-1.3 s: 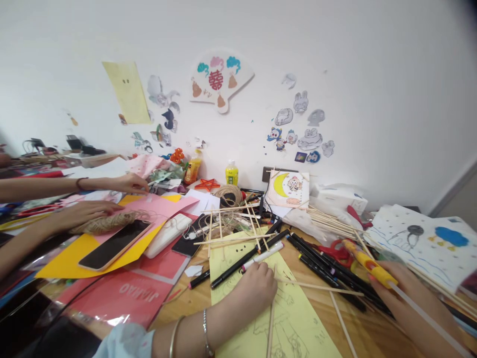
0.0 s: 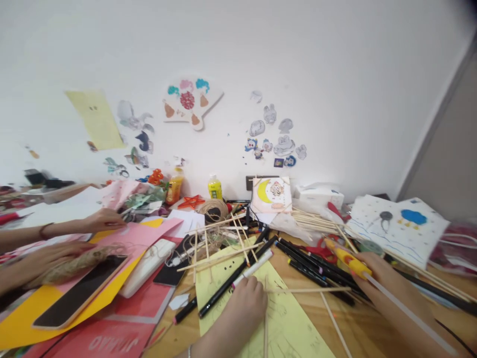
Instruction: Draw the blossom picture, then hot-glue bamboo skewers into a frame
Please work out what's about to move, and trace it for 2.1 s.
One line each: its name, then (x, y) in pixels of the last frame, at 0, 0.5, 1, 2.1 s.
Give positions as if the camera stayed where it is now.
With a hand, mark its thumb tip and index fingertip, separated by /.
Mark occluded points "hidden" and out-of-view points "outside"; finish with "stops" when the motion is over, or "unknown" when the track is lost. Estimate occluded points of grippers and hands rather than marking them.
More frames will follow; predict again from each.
yellow hot glue gun: (351, 262) (351, 261) (342, 265) (332, 268)
right hand: (352, 269)/(348, 263) (356, 268)/(351, 261) (344, 270)/(340, 266) (335, 274)/(334, 270)

